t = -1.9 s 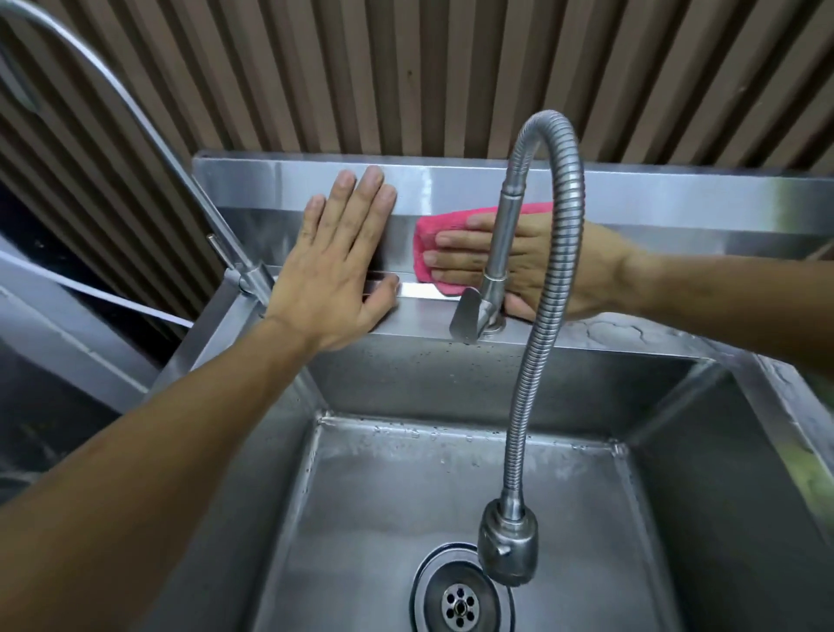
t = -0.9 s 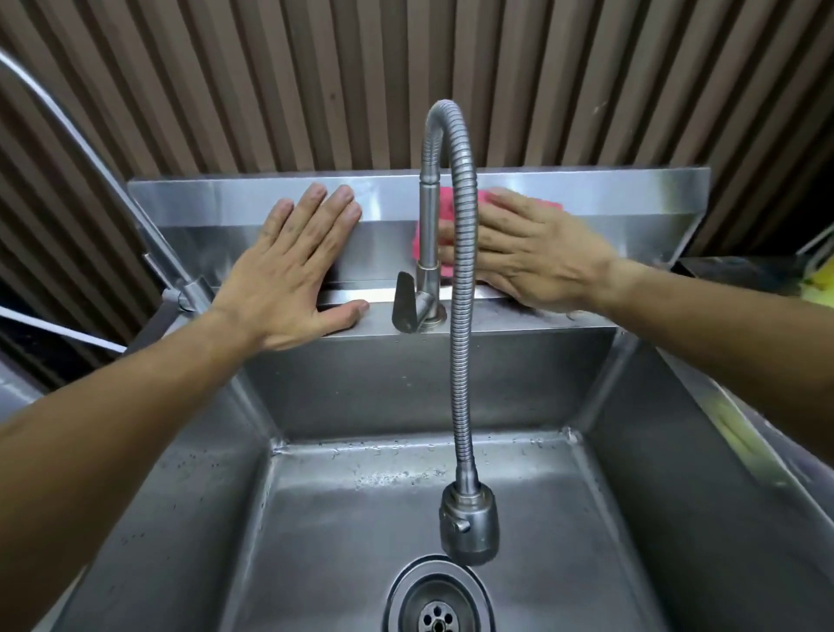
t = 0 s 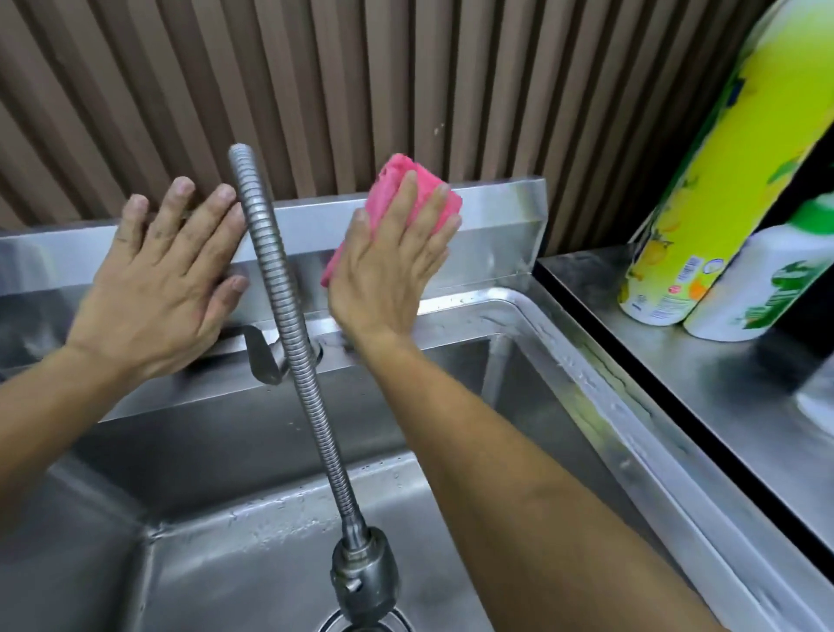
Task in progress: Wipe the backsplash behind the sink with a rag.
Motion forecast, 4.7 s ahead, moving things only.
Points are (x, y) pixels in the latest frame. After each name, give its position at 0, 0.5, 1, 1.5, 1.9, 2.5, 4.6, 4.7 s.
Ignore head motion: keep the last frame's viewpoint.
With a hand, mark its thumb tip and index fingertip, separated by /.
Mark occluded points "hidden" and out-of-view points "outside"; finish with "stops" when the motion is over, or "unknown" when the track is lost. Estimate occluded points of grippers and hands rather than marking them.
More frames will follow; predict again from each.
pink rag: (395, 215) (403, 255) (361, 225) (377, 247) (368, 338) (350, 318) hidden (465, 302)
left hand: (237, 273)/(230, 203) (238, 273)/(233, 202) (236, 275)/(231, 201) (240, 281)/(232, 202) (242, 285)/(234, 206) (249, 347)/(255, 271) (390, 249)/(437, 225) (394, 246)/(442, 222)
right hand: (369, 215)/(424, 182) (397, 239)/(445, 261) (321, 250)/(316, 191) (384, 217)/(385, 188) (325, 327)/(324, 320) (332, 353)/(332, 309) unknown

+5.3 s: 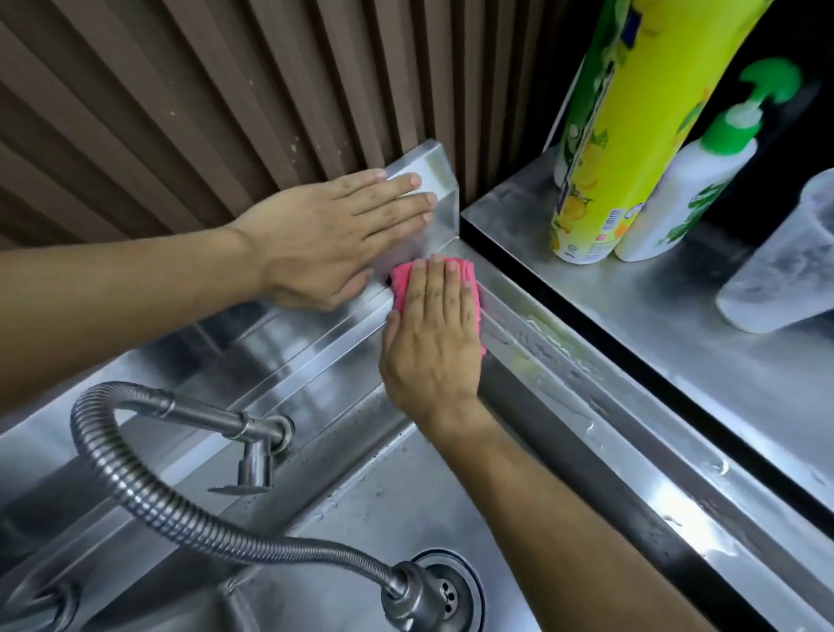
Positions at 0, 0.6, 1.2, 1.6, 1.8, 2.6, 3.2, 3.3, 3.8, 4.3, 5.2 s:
pink rag: (435, 297) (516, 301) (460, 277) (530, 327) (515, 297) (635, 415) (603, 387) (675, 447) (806, 564) outside outside
left hand: (376, 265)/(427, 197) (379, 266)/(429, 196) (381, 266)/(429, 195) (449, 278)/(457, 228) (465, 273)/(477, 239) (482, 301)/(491, 255) (548, 371)/(571, 321) (547, 372)/(572, 323) (610, 432)/(637, 372) (654, 469)/(674, 395) (791, 576)/(803, 490)
right hand: (400, 312)/(432, 264) (491, 331)/(537, 289) (420, 292)/(450, 240) (484, 342)/(528, 296) (464, 298)/(493, 252) (592, 421)/(630, 371) (584, 409)/(603, 355) (643, 479)/(671, 417) (746, 596)/(789, 523) outside outside

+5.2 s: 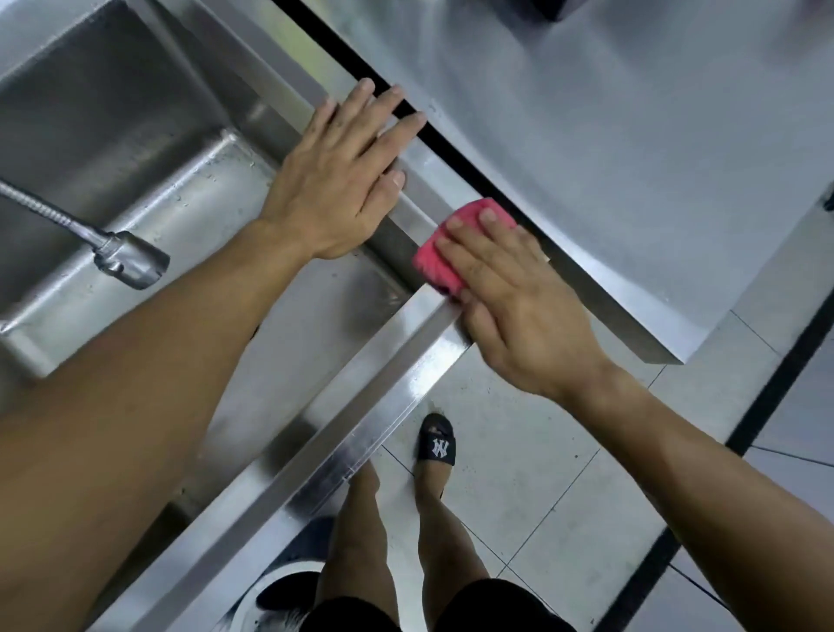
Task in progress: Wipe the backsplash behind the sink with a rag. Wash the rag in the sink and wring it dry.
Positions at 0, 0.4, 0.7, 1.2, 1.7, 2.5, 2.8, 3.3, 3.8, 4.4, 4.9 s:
pink rag: (465, 245) (448, 274) (416, 318) (457, 240) (216, 265) (108, 268) (148, 297) (185, 315) (205, 329) (214, 340) (190, 337)
left hand: (393, 170)/(412, 107) (409, 178)/(410, 110) (406, 176)/(408, 111) (392, 172)/(402, 113) (96, 320)/(124, 304) outside outside (147, 303)/(171, 306) (178, 288)/(195, 297) (183, 311)/(202, 316) (129, 290)/(148, 309)
right hand: (467, 292)/(455, 237) (450, 318)/(434, 265) (423, 364)/(402, 311) (468, 281)/(441, 244) (197, 223)/(154, 231) (129, 253)/(65, 244) (168, 284)/(106, 294) (182, 289)/(188, 279) (191, 282)/(211, 299) (200, 299)/(217, 311) (213, 342)/(199, 323)

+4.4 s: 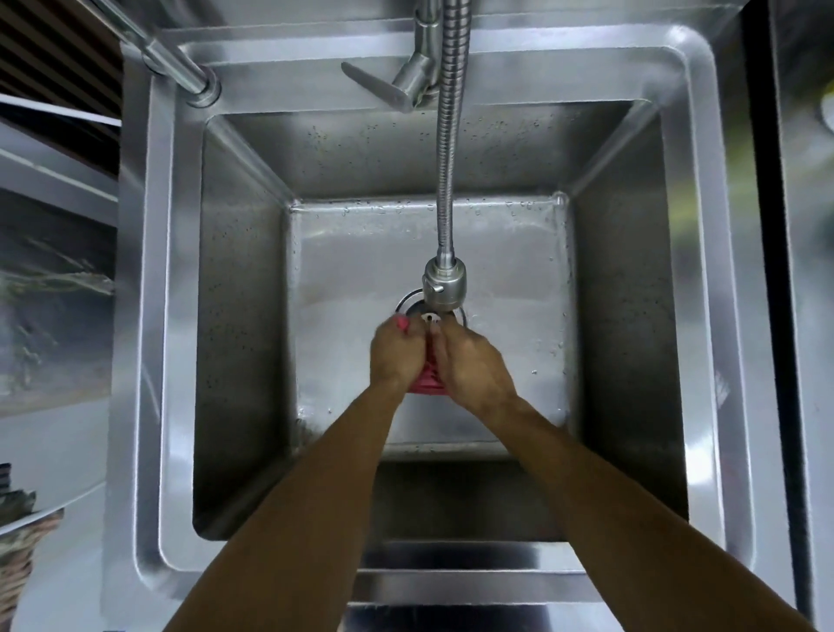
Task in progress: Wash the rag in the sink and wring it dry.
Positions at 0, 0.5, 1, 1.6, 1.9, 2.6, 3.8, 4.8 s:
pink rag: (426, 361) (428, 365) (456, 330) (449, 353) (449, 353) (451, 355) (438, 370) (469, 379)
metal faucet lever: (375, 85) (375, 85) (375, 87) (375, 85) (375, 85) (376, 88) (401, 85) (401, 85)
left hand: (423, 317)/(434, 336) (419, 292)/(412, 307) (397, 92)/(384, 100) (440, 315)/(445, 338) (441, 308)/(448, 323) (403, 87)/(395, 108) (408, 371)/(434, 347) (427, 339)/(463, 333)
right hand: (447, 327)/(446, 340) (439, 383)/(444, 362) (471, 341)/(452, 308) (465, 307)/(464, 322) (458, 301)/(456, 316) (462, 358)/(465, 345) (482, 366)/(457, 344) (467, 383)/(416, 407)

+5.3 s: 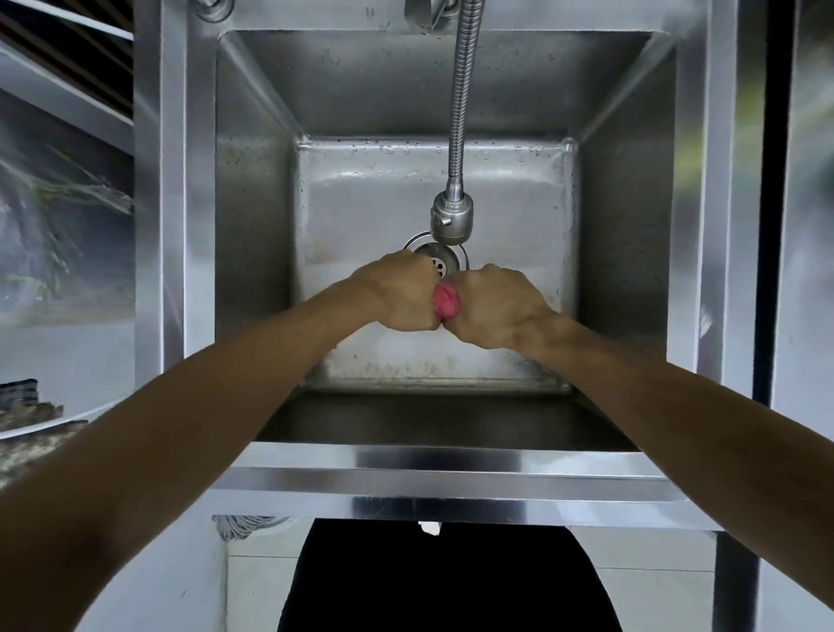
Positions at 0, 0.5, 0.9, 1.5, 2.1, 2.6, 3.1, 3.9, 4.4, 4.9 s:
pink rag: (446, 301) (443, 299) (471, 267) (449, 273) (446, 293) (471, 290) (452, 286) (466, 291) (458, 277) (460, 294)
left hand: (430, 316)/(416, 313) (457, 334)/(456, 325) (419, 260)/(438, 235) (414, 281)/(415, 271) (438, 328)/(431, 316) (391, 272)/(421, 257) (424, 291)/(429, 281) (427, 285)/(439, 277) (419, 279)/(422, 270) (462, 340)/(447, 325)
right hand: (452, 312)/(452, 310) (463, 292)/(465, 275) (485, 285)/(456, 296) (453, 286)/(454, 287) (462, 293)/(465, 272) (460, 326)/(450, 323) (457, 301)/(458, 296) (471, 329)/(463, 316) (463, 302)/(476, 297) (473, 288)/(474, 276)

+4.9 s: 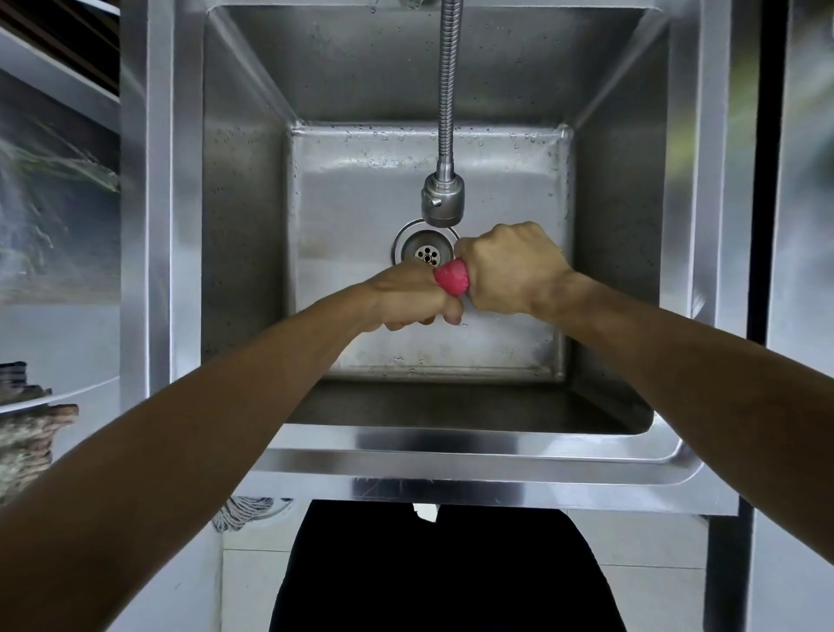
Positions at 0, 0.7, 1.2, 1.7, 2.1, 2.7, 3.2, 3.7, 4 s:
pink rag: (451, 276) (443, 276) (452, 283) (446, 273) (447, 281) (448, 281) (441, 276) (436, 285) (430, 280)
left hand: (453, 323)/(437, 307) (440, 326)/(422, 304) (425, 284)/(424, 273) (427, 291)/(418, 288) (450, 328)/(427, 307) (425, 303)/(424, 287) (429, 308)/(418, 280) (422, 294)/(422, 290) (414, 254)/(421, 262)
right hand: (464, 270)/(466, 260) (457, 272)/(447, 262) (454, 330)/(460, 316) (458, 267)/(449, 250) (453, 270)/(446, 253) (478, 300)/(478, 294) (455, 311)/(451, 264) (454, 311)/(459, 276) (455, 302)/(457, 274)

